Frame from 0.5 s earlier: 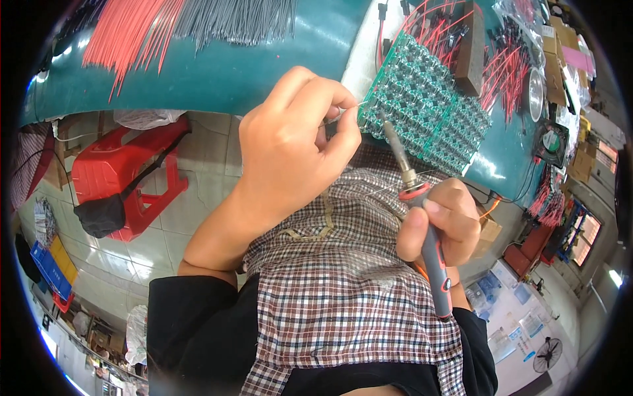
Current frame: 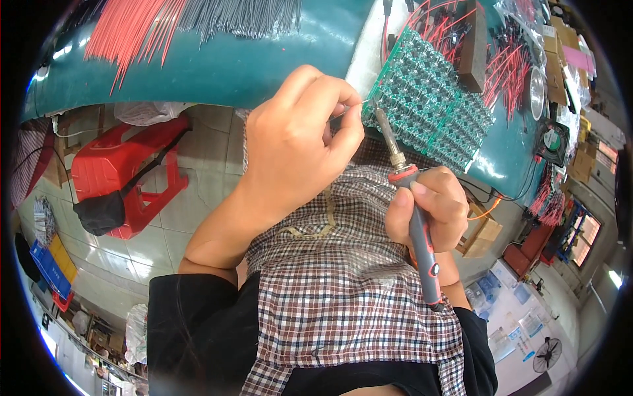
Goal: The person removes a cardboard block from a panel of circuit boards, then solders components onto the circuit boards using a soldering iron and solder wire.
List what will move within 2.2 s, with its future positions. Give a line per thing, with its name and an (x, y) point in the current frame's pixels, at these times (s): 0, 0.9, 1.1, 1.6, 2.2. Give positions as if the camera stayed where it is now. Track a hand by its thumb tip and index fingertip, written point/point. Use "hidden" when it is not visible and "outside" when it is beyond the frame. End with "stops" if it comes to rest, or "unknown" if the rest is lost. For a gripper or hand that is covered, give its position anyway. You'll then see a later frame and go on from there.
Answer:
grey and red soldering iron: (410, 198) (410, 192) (425, 197) (411, 206) (400, 201)
right hand: (389, 185)/(419, 186) (389, 178)/(418, 179) (401, 186)/(434, 187) (394, 195)/(422, 197) (380, 189)/(403, 192)

